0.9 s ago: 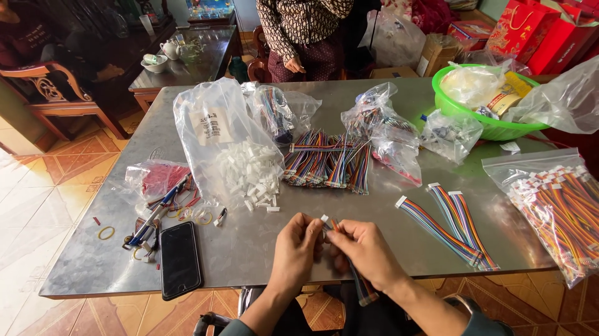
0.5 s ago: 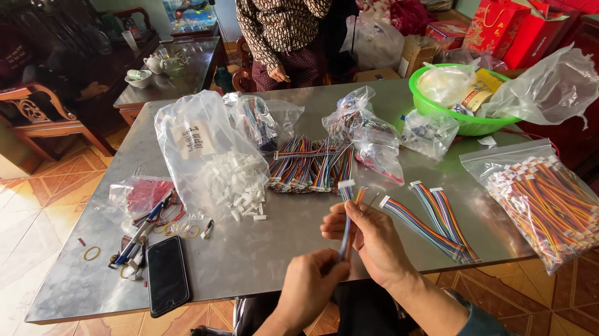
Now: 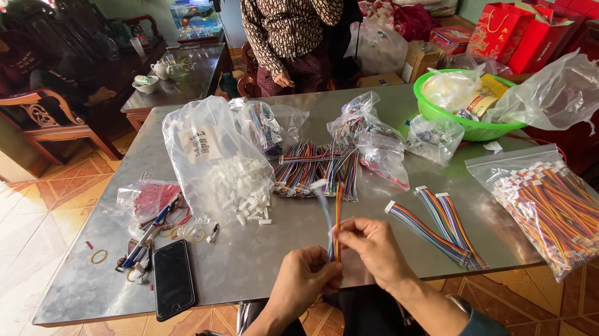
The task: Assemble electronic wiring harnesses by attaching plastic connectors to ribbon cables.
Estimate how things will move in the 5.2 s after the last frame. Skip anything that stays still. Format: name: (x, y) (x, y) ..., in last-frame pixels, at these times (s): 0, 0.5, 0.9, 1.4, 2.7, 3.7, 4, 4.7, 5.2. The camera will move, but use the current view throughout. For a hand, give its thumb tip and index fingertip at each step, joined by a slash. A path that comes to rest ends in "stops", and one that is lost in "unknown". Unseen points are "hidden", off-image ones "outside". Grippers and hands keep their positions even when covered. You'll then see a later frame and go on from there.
rainbow ribbon cable with white connectors: (334, 233) (348, 274) (349, 280) (357, 273) (348, 277) (351, 266) (353, 268) (355, 271) (357, 271)
left hand: (340, 266)/(335, 273) (329, 242)/(308, 217) (315, 234)/(312, 244) (312, 243)/(312, 236) (306, 236)/(309, 233) (316, 243)/(314, 231) stops
right hand: (335, 235)/(332, 233) (329, 238)/(332, 245) (320, 246)/(318, 252) (333, 230)/(332, 238) (325, 239)/(327, 247) (327, 237)/(328, 240) (327, 237)/(331, 244) stops

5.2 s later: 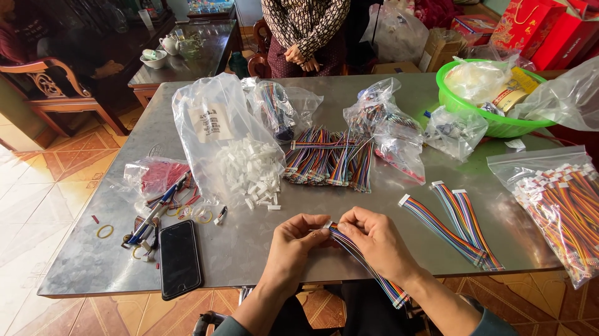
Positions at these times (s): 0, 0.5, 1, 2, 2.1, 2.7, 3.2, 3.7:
rainbow ribbon cable with white connectors: (368, 262) (365, 263) (368, 266) (383, 257) (392, 259) (386, 270) (395, 246) (416, 235)
left hand: (328, 231)/(327, 222) (331, 230)/(330, 223) (330, 229)/(329, 220) (337, 233)/(331, 226) (341, 236)/(335, 230) (347, 235)/(347, 237) (344, 235)/(339, 230) (336, 270)/(335, 253)
right hand: (339, 225)/(342, 234) (341, 227)/(343, 235) (341, 226)/(342, 235) (362, 236)/(370, 246) (371, 233)/(381, 246) (364, 247)/(375, 260) (381, 227)/(381, 237) (442, 238)/(436, 235)

